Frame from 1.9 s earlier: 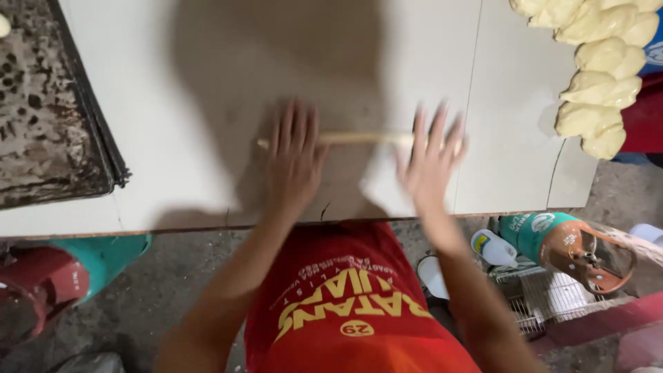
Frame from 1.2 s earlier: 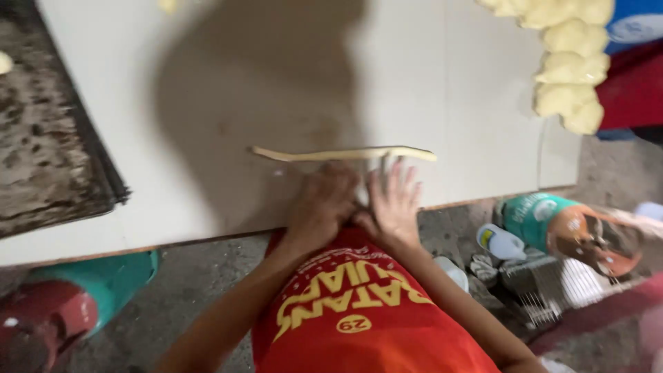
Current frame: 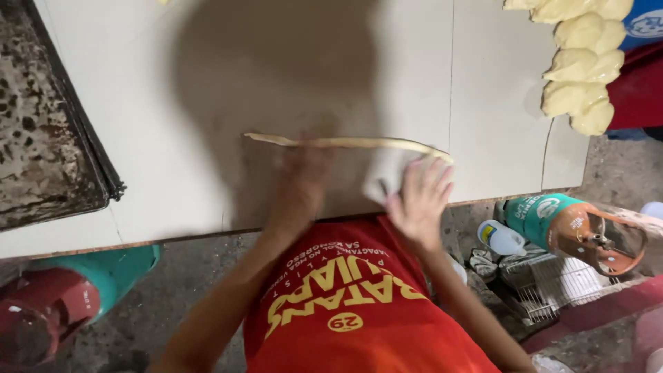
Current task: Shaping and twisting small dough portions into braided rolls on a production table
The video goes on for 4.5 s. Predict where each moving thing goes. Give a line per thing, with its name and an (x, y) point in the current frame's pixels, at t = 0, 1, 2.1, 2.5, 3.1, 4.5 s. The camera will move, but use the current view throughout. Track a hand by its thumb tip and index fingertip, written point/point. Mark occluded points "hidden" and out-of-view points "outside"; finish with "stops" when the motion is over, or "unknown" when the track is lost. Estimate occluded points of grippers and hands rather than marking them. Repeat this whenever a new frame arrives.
dough portion: (350, 142) (357, 140) (368, 160) (360, 129) (375, 120) (384, 117)
left hand: (322, 171)/(328, 146) (366, 93)/(351, 59) (305, 175)/(292, 146) (348, 144)/(334, 106) (299, 119)/(274, 90) (288, 104)/(266, 73)
right hand: (380, 189)/(410, 153) (374, 118)/(390, 82) (422, 172)/(442, 128) (364, 156)/(374, 107) (450, 97)/(490, 54) (476, 75)/(518, 34)

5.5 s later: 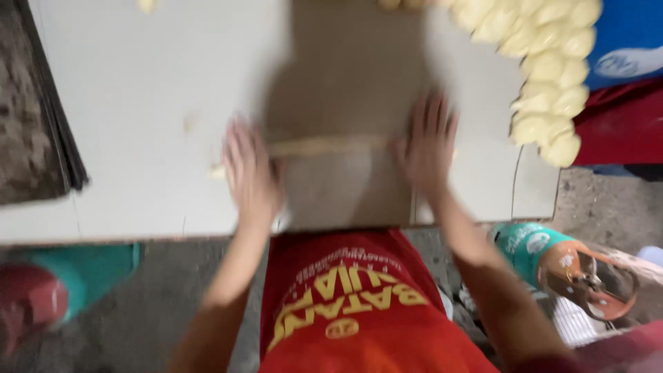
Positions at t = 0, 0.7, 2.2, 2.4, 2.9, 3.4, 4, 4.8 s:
dough portion: (334, 144) (332, 154) (312, 147) (325, 117) (331, 91) (345, 70) (376, 70) (368, 74)
left hand: (283, 149)/(250, 120) (312, 177)/(285, 134) (296, 127)/(282, 123) (288, 80)/(280, 76) (279, 9)/(276, 1) outside (399, 53)/(389, 46) (364, 38)/(377, 18)
right hand: (392, 128)/(421, 92) (442, 190)/(488, 153) (310, 167)/(320, 122) (319, 84)/(338, 40) (333, 83)/(357, 42) (351, 66)/(379, 19) (412, 44)/(420, 46) (388, 73)/(385, 63)

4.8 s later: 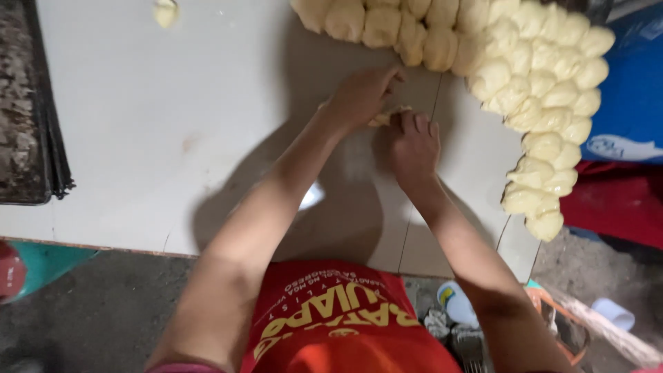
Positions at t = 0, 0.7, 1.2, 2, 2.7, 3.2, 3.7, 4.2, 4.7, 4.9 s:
dough portion: (379, 119) (370, 110) (232, 74) outside stops
dough portion: (527, 200) (527, 200) (527, 200) (527, 200) (509, 197) (282, 197) (317, 171) (299, 156) stops
left hand: (382, 96)/(398, 80) (330, 117)/(328, 97) (146, 76)/(148, 64) outside (90, 104)/(90, 86) (160, 177)/(155, 144) (297, 152)/(287, 115) (176, 172)/(166, 143) (109, 177)/(128, 160) (150, 168)/(167, 153)
right hand: (400, 130)/(398, 119) (413, 119)/(397, 113) (258, 87)/(265, 75) (269, 110)/(291, 83) (500, 193)/(507, 196) (251, 205)/(284, 174) (282, 205)/(305, 163) outside outside outside

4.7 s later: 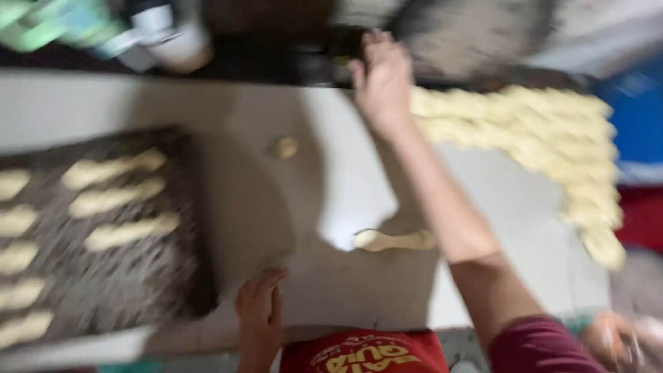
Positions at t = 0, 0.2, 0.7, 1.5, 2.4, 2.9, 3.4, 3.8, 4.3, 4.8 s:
dough portion: (394, 240) (394, 240) (394, 240) (394, 240) (394, 240) (394, 240) (394, 240) (394, 240) (392, 232) (378, 241)
dough portion: (580, 210) (580, 210) (585, 211) (592, 213) (524, 184) stops
dough portion: (604, 248) (604, 248) (604, 248) (604, 248) (607, 274) (544, 203) stops
dough portion: hidden hidden hidden hidden (628, 240) (603, 223) (538, 238) stops
dough portion: hidden hidden hidden hidden hidden (586, 229) (529, 261) stops
left hand: (278, 287)/(287, 270) (308, 274)/(315, 260) (415, 281)/(424, 271) (488, 291)/(493, 281) (462, 307)/(469, 296) (457, 313)/(465, 304) (449, 306)/(457, 294) (439, 321)/(447, 306) (371, 305)/(377, 284) (393, 227)/(383, 200)
right hand: (360, 66)/(374, 44) (465, 113)/(502, 101) (590, 171)/(621, 176) (574, 216)/(604, 202) (619, 274)/(631, 277) (594, 234)/(619, 231) (585, 240)/(603, 237) (655, 267)/outside (372, 237)/(387, 203) (371, 260)/(401, 226)

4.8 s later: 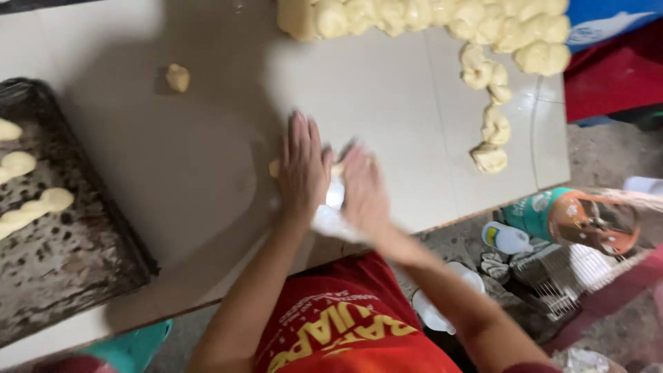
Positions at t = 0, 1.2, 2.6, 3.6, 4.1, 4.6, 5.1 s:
dough portion: (319, 168) (305, 172) (314, 223) (330, 224) (379, 243) (296, 230) (270, 222)
left hand: (332, 148)/(311, 118) (239, 169)/(221, 139) (249, 248)/(228, 232) (246, 245)/(215, 225) (358, 257)/(361, 226) (283, 242)/(270, 244) (251, 202)/(241, 203)
right hand: (315, 190)/(340, 144) (350, 123)/(374, 84) (384, 223)/(397, 187) (415, 211)/(442, 180) (492, 195)/(498, 190) (371, 173)/(377, 169) (272, 223)/(272, 178)

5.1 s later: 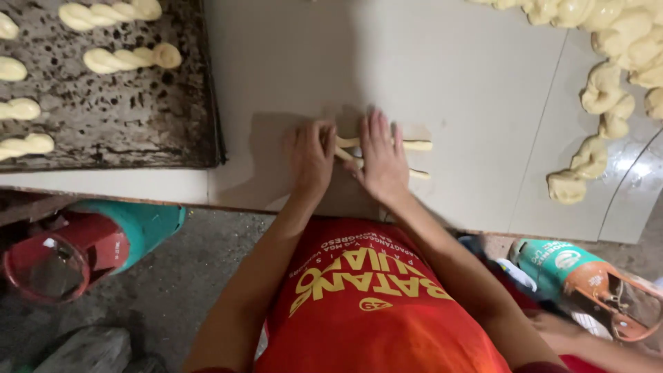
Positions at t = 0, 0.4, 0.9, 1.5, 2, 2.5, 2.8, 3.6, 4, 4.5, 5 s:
dough portion: (352, 151) (369, 105) (390, 85) (421, 67) (407, 57) (394, 60) (195, 101) (146, 94) stops
dough portion: (567, 188) (567, 188) (567, 188) (567, 188) (567, 188) (567, 188) (567, 188) (585, 179) (414, 180) (421, 138) (426, 138)
left hand: (337, 128)/(327, 126) (341, 47)/(341, 44) (382, 56)/(372, 50) (441, 55)/(439, 55) (428, 50)/(442, 47) (362, 69)/(360, 49) (153, 108)/(114, 80) (181, 72)/(170, 49) (286, 118)/(291, 101) (438, 143)/(436, 96) (406, 117)/(395, 83)
right hand: (341, 158)/(363, 114) (382, 123)/(399, 83) (385, 110)/(410, 72) (463, 67)/(468, 66) (432, 71)/(434, 70) (424, 57)/(436, 52) (248, 87)/(251, 86) (575, 177)/(590, 179) (391, 191)/(411, 164) (398, 78)/(444, 42) (391, 162)/(418, 117)

